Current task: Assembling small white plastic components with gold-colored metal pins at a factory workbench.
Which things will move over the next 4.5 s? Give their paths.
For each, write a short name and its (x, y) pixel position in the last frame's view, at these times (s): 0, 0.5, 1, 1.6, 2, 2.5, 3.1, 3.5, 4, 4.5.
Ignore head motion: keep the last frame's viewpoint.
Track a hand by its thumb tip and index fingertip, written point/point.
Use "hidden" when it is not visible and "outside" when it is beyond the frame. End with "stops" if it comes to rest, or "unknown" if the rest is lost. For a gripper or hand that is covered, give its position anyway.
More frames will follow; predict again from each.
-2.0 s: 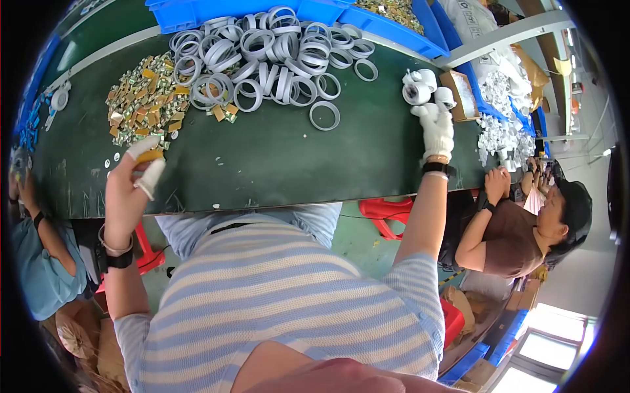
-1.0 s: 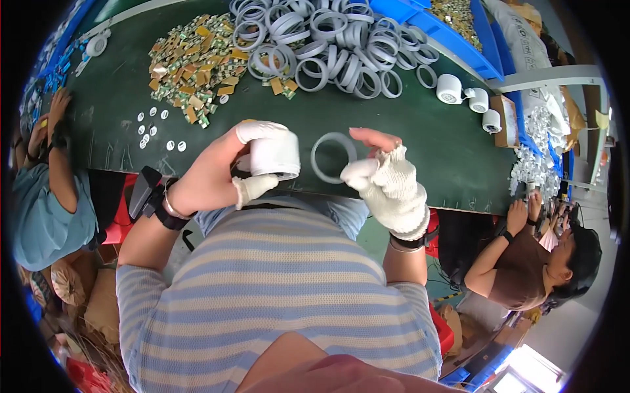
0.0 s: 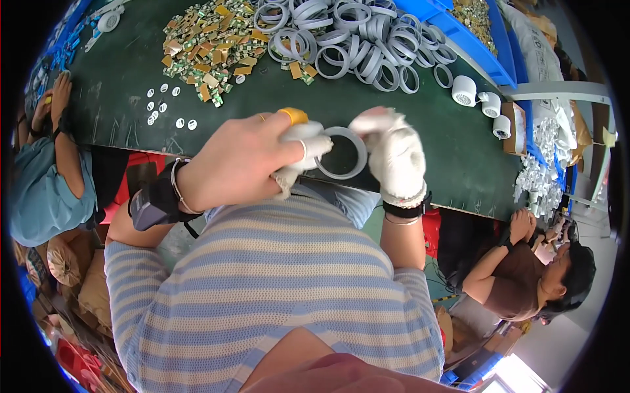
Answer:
white cylindrical plastic housing: (303, 143) (291, 116) (293, 111) (296, 117) (294, 121) (302, 149) (370, 124) (364, 117) (338, 152) (334, 154)
gray plastic ring: (341, 153) (350, 116) (309, 140) (311, 147) (310, 139) (341, 128) (370, 119) (367, 110) hidden hidden
small green and gold circuit board: hidden hidden hidden hidden hidden hidden (224, 64) (301, 116) (310, 141) (288, 115)
left hand: (280, 167)/(325, 145) (300, 131)/(307, 78) (264, 129)/(287, 89) (303, 178)/(285, 87) (303, 174)/(290, 89) (315, 193)/(328, 133) (242, 71)/(243, 65) (292, 117)/(299, 102) (300, 147)/(309, 128) (285, 127)/(294, 107)
right hand: (395, 131)/(354, 135) (348, 155)/(363, 137) (326, 157)/(337, 139) (327, 166)/(338, 143) (326, 154)/(339, 130) (298, 159)/(309, 124) (361, 141)/(366, 129) (347, 139)/(351, 132) (324, 159)/(325, 152) (322, 159)/(326, 155)

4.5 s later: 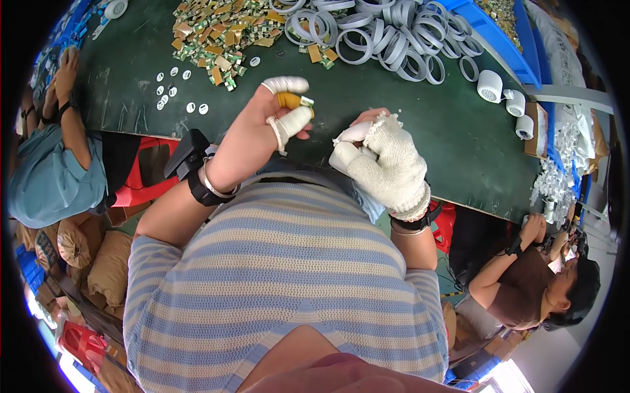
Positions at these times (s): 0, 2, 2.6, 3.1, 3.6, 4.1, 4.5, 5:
white cylindrical plastic housing: (356, 149) (210, 124) (130, 5) stops
white cylindrical plastic housing: (489, 85) (489, 85) (507, 101) (326, 148) (298, 104) (288, 96) (294, 140) (303, 130)
gray plastic ring: hidden hidden hidden hidden (378, 120) (376, 115) (344, 147) (338, 126)
left hand: (301, 114)/(312, 92) (180, 94)/(181, 76) (264, 119)/(267, 72) (312, 170)/(337, 106) (295, 134)/(284, 76) (285, 100)/(286, 66) (273, 162)/(322, 121) (278, 154)/(321, 125)
right hand: (340, 149)/(345, 146) (353, 158)/(359, 129) (495, 94)/(511, 92) (368, 122)/(387, 81) (406, 131)/(396, 121) (385, 147)/(384, 130) (366, 165)/(364, 154) (348, 162)/(348, 136)

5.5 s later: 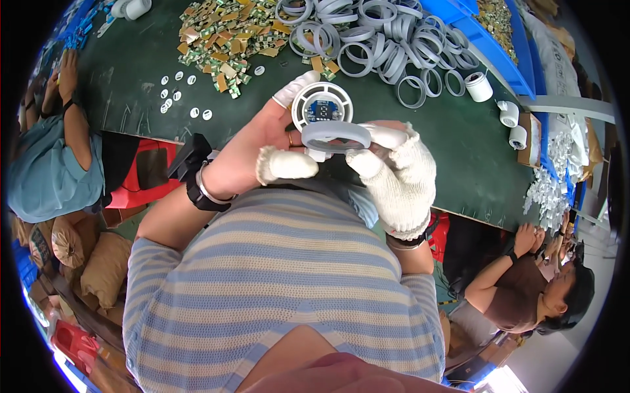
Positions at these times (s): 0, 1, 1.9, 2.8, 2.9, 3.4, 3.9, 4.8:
white cylindrical plastic housing: (322, 109) (324, 135) (396, 141) (401, 141) (401, 141) (397, 136) (372, 164) (359, 159)
gray plastic ring: (336, 137) (331, 147) (396, 135) (402, 135) (403, 135) (396, 125) hidden hidden
small green and gold circuit board: hidden hidden (322, 90) (317, 129) (317, 128) (330, 129) (332, 151) (331, 157)
left hand: (309, 164)/(313, 76) (326, 180)/(333, 102) (302, 93)/(322, 80) (299, 137)/(311, 126) (297, 131)/(307, 118) (324, 137)/(331, 121) (323, 163)/(335, 143) (322, 166)/(329, 150)
right hand: (352, 155)/(358, 127) (338, 161)/(362, 111) (394, 127)/(404, 117) (366, 169)/(378, 154) (367, 168)/(379, 153) (373, 152)/(379, 145) (350, 161)/(357, 159) (344, 167)/(349, 158)

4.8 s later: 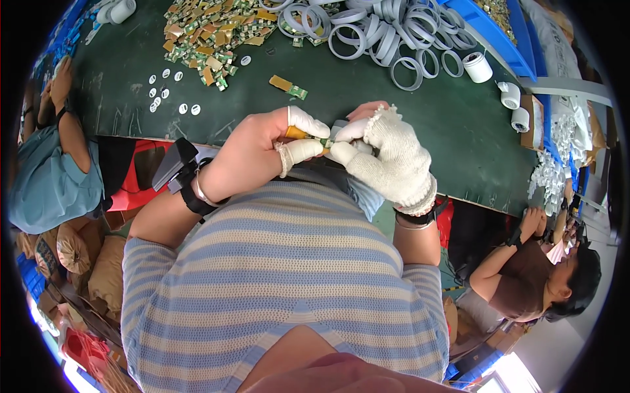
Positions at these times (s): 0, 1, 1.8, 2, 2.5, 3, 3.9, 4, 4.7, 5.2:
white cylindrical plastic housing: (350, 143) (116, 38) (109, 25) (109, 25) (109, 25) (109, 25) (109, 25) hidden hidden hidden
white cylindrical plastic housing: (477, 67) (481, 65) (313, 132) (298, 112) (325, 98) (322, 109) (345, 148) (354, 144) (396, 110) (354, 160)
gray plastic ring: (407, 74) (407, 74) (407, 74) (416, 77) (336, 128) (330, 138) (354, 157) (356, 158) (401, 102) hidden
small green and gold circuit board: (287, 86) (287, 86) (287, 86) (287, 86) (287, 86) (287, 86) (287, 86) (287, 86) (299, 91) (322, 138)
left hand: (315, 153)/(321, 136) (138, 58)/(127, 31) (315, 157)/(326, 86) (304, 123)/(307, 74) (314, 133)/(321, 66) (319, 170)/(316, 73) (342, 186)/(369, 140) (345, 186)/(368, 124) (293, 104)/(302, 87) (313, 147)/(321, 131)
right hand: (338, 154)/(342, 144) (461, 62)/(468, 64) (355, 137)/(370, 90) (414, 95)/(419, 91) (364, 142)/(355, 115) (354, 145)/(348, 121) (325, 153)/(345, 120) (344, 131)/(356, 116) (366, 130)/(372, 118) (340, 148)/(343, 139)

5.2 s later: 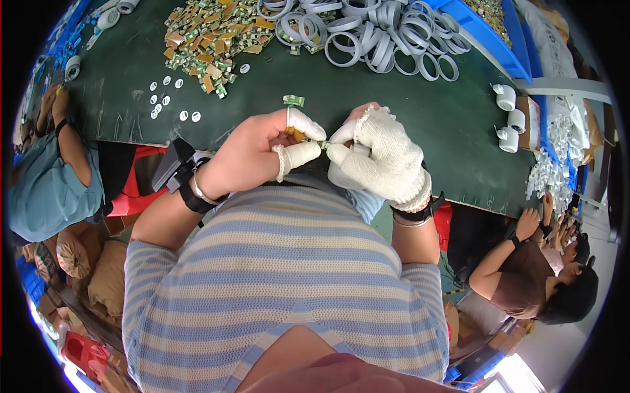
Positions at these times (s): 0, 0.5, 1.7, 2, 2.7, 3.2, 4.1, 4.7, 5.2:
white cylindrical plastic housing: (349, 165) (349, 162) (339, 160) (285, 144) hidden hidden (102, 34) stops
white cylindrical plastic housing: (505, 96) (505, 96) (505, 96) (505, 96) (481, 81) (392, 131) (289, 138) (297, 170) (316, 112)
gray plastic ring: hidden hidden hidden hidden hidden hidden (402, 98) (343, 149) (322, 141)
left hand: (310, 153)/(318, 137) (311, 160)/(318, 146) (309, 164)/(316, 149) (233, 138)/(238, 121) (214, 112)/(221, 81) (293, 93)/(316, 96) (294, 174)/(292, 102) (298, 199)/(323, 159) (311, 177)/(309, 82)
right hand: (336, 154)/(339, 145) (337, 160)/(343, 153) (326, 164)/(330, 158) (331, 165)/(333, 126) (466, 74)/(468, 74) (352, 148)/(406, 97) (440, 111)/(414, 100) (360, 178)/(357, 137) (348, 158)/(345, 134)

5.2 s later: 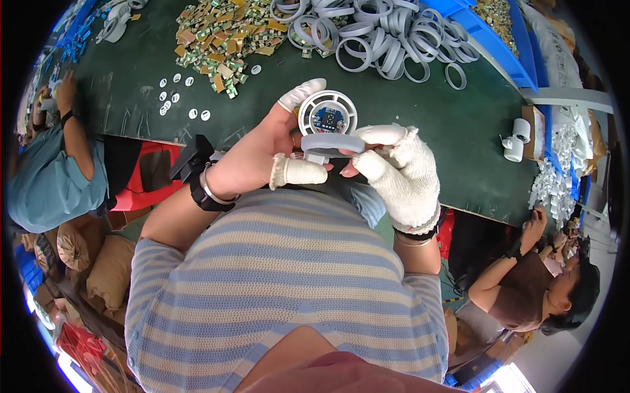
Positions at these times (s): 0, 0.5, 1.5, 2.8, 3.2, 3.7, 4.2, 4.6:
white cylindrical plastic housing: (328, 116) (327, 119) (383, 137) (348, 148) (349, 148) (351, 142) (340, 145) (329, 144)
gray plastic ring: (333, 145) (334, 147) (383, 145) (343, 131) (341, 134) (341, 130) (337, 132) hidden
left hand: (320, 180)/(321, 86) (324, 180)/(316, 81) (328, 155)/(342, 104) (314, 149)/(321, 129) (322, 157)/(328, 138) (320, 158)/(324, 140) (315, 159)/(322, 145) (303, 158)/(309, 143)
right hand: (357, 163)/(355, 139) (358, 163)/(353, 138) (371, 116)/(380, 119) (345, 150)/(350, 146) (346, 156)/(349, 148) (348, 152)/(349, 146) (336, 158)/(340, 148) (330, 162)/(337, 152)

